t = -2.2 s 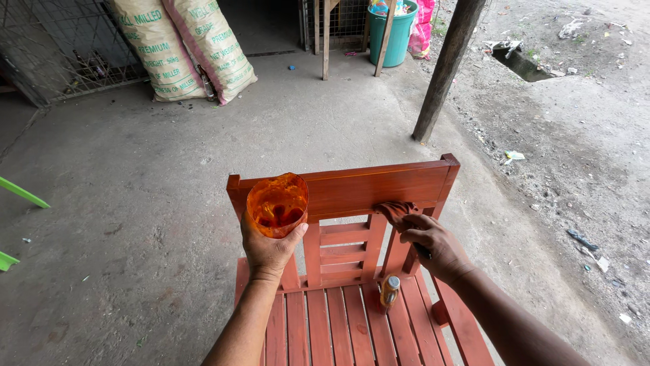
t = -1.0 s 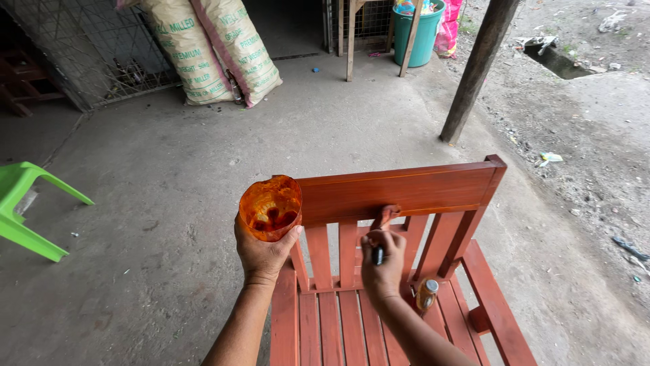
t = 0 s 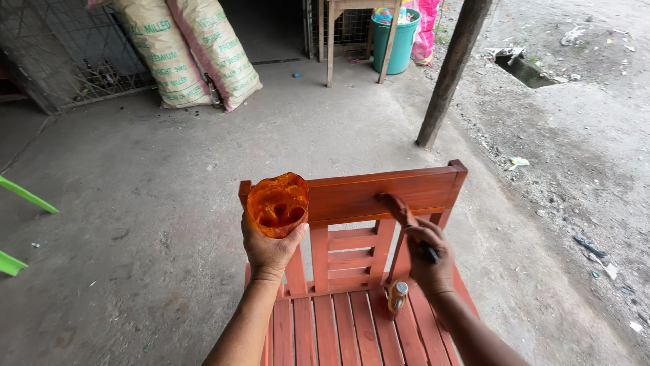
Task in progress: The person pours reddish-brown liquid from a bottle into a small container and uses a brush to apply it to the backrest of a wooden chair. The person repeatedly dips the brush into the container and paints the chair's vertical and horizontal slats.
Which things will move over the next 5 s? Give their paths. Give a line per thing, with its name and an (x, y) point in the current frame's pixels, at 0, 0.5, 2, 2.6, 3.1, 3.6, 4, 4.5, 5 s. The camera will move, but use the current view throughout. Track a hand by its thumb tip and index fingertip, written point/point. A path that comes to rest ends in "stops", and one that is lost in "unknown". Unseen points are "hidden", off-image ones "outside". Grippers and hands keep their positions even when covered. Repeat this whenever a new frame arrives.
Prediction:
cut plastic bottle cup, stained orange: (278, 205) (291, 208) (292, 209) (276, 209) (313, 205) (316, 211) (331, 212) (365, 226) (376, 241)
cloth-wrapped paintbrush with black handle: (409, 224) (487, 212) (487, 223) (407, 222) (469, 210) (456, 239) (489, 227) (466, 259) (446, 308)
left hand: (305, 224)/(265, 199) (319, 227)/(277, 202) (319, 229)/(277, 202) (302, 228)/(260, 204) (338, 223)/(299, 197) (340, 230)/(301, 203) (355, 232)/(316, 203) (385, 248)/(348, 213) (394, 263)/(359, 228)
right hand: (408, 236)/(406, 231) (480, 221)/(482, 217) (482, 229)/(484, 226) (406, 233)/(406, 229) (464, 221)/(467, 218) (449, 252)/(452, 248) (496, 242)/(505, 237) (472, 269)/(479, 266) (448, 310)/(451, 305)

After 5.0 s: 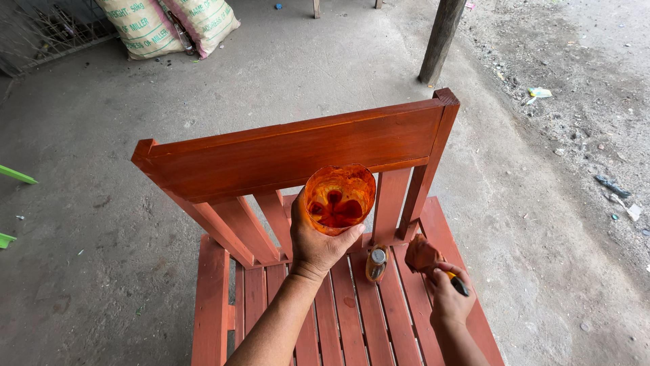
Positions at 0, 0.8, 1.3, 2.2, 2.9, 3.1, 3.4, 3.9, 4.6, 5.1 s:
cut plastic bottle cup, stained orange: (339, 199) (337, 220) (326, 222) (334, 221) (332, 206) (329, 203) (332, 207) (338, 212) (334, 196) (294, 204)
cloth-wrapped paintbrush with black handle: (436, 266) (422, 255) (423, 249) (427, 244) (456, 190) (466, 178) (469, 211) (431, 239) (477, 160) (466, 143)
left hand: (362, 226)/(318, 185) (356, 245)/(322, 206) (344, 247)/(311, 210) (352, 246)/(318, 210) (351, 233)/(311, 191) (351, 227)/(308, 187) (354, 232)/(311, 193) (362, 234)/(320, 196) (358, 220)/(311, 180) (323, 223)/(271, 191)
right hand: (438, 269)/(441, 264) (425, 243)/(427, 244) (432, 247)/(433, 244) (428, 247)/(430, 240) (463, 194)/(464, 183) (474, 182)/(473, 170) (477, 219)/(478, 211) (429, 239)/(428, 237) (482, 158)/(478, 152) (469, 157)/(472, 149)

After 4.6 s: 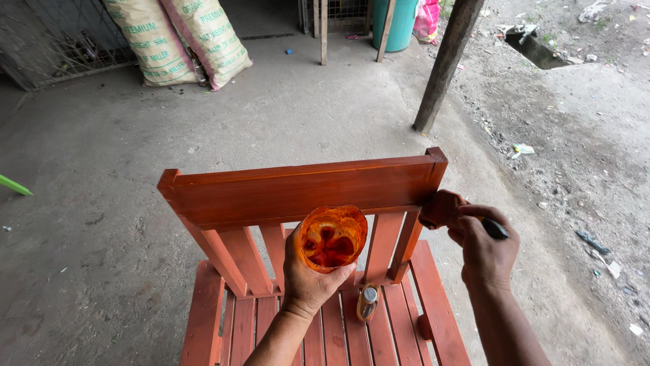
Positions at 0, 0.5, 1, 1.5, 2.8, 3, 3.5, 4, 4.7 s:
cut plastic bottle cup, stained orange: (332, 239) (296, 244) (173, 273) (147, 274) (170, 284) (171, 290) (183, 292) (182, 302) (177, 301)
cloth-wrapped paintbrush with black handle: (461, 217) (451, 205) (233, 222) (236, 261) (244, 276) (248, 272) (236, 266) (239, 261) (232, 262)
left hand: (353, 263)/(312, 222) (320, 263)/(275, 229) (201, 289)/(153, 262) (173, 292)/(123, 267) (194, 303)/(150, 279) (197, 303)/(152, 281) (210, 301)/(168, 285) (209, 317)/(165, 296) (205, 316)/(161, 295)
right hand: (466, 215)/(463, 209) (453, 217)/(456, 210) (235, 239)/(230, 231) (238, 268)/(236, 267) (242, 285)/(237, 281) (248, 281)/(245, 276) (230, 276)/(231, 270) (234, 274)/(234, 270) (236, 273)/(231, 271)

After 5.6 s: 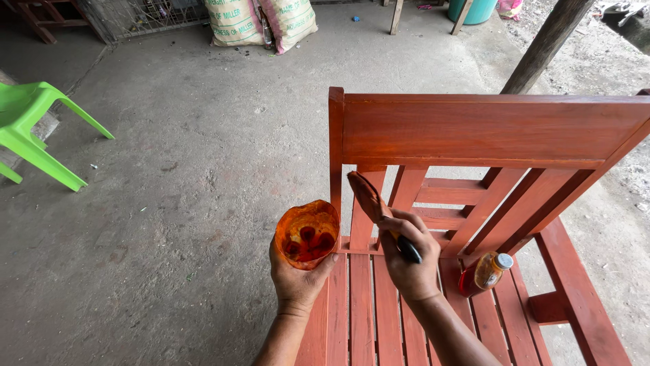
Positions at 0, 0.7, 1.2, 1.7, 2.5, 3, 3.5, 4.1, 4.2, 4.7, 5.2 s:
cut plastic bottle cup, stained orange: (308, 235) (309, 249) (313, 254) (322, 257) (324, 258) (318, 260) stops
cloth-wrapped paintbrush with black handle: (384, 217) (361, 214) (358, 238) (356, 249) (362, 261) (360, 267) (365, 250) (362, 264) (364, 263) (375, 230) (360, 262)
left hand: (336, 253)/(291, 227) (333, 265)/(294, 242) (336, 270)/(301, 246) (346, 275)/(308, 249) (346, 276)/(305, 250) (344, 274)/(302, 254) stops
right hand: (381, 229)/(381, 222) (357, 227)/(357, 221) (353, 249)/(355, 244) (352, 258)/(353, 250) (355, 262)/(357, 257) (353, 269)/(350, 265) (364, 259)/(363, 256) (364, 277)/(362, 274) (365, 274)/(363, 269) (375, 243)/(375, 239) (361, 271)/(356, 267)

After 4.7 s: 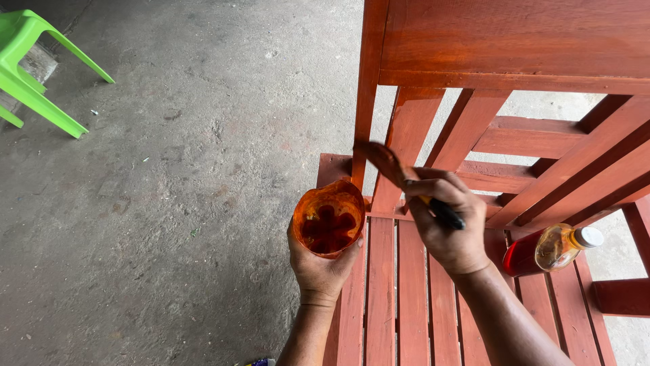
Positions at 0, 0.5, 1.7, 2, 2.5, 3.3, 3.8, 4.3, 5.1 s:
cloth-wrapped paintbrush with black handle: (409, 183) (383, 224) (387, 235) (377, 213) (374, 212) (377, 242) (374, 236) (395, 225) (400, 239)
left hand: (361, 238)/(309, 210) (359, 239)/(309, 211) (359, 241)/(309, 212) (362, 239)/(310, 212) (362, 240)/(310, 210) (360, 242)/(311, 213) (359, 242)/(309, 213) (358, 240)/(308, 213) (367, 226)/(316, 202)
right hand: (407, 199)/(409, 194) (382, 235)/(377, 229) (387, 246)/(385, 241) (371, 218)/(372, 215) (364, 220)/(369, 213) (377, 261)/(364, 256) (361, 248)/(355, 240) (401, 237)/(392, 231) (404, 255)/(397, 254)

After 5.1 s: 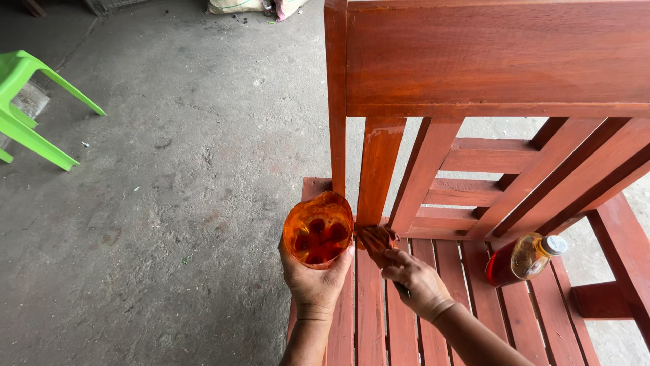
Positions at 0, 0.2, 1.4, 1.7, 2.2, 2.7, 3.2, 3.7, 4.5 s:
cut plastic bottle cup, stained orange: (318, 230) (318, 227) (315, 217) (318, 223) (318, 230) (320, 227) (321, 225) (335, 214) (327, 208)
cloth-wrapped paintbrush with black handle: (385, 256) (396, 226) (388, 235) (384, 254) (386, 255) (403, 238) (415, 216) (426, 197) (427, 194)
left hand: (350, 246)/(300, 225) (350, 242)/(301, 220) (349, 234)/(298, 213) (349, 241)/(301, 220) (348, 248)/(301, 225) (351, 245)/(304, 222) (352, 244)/(305, 219) (338, 218)/(329, 201) (352, 226)/(307, 198)
right hand: (390, 273)/(383, 271) (404, 243)/(395, 235) (397, 263)/(389, 257) (390, 275)/(384, 272) (393, 273)/(384, 270) (398, 249)/(401, 245) (411, 225)/(413, 224) (414, 209)/(416, 207) (414, 208)/(418, 205)

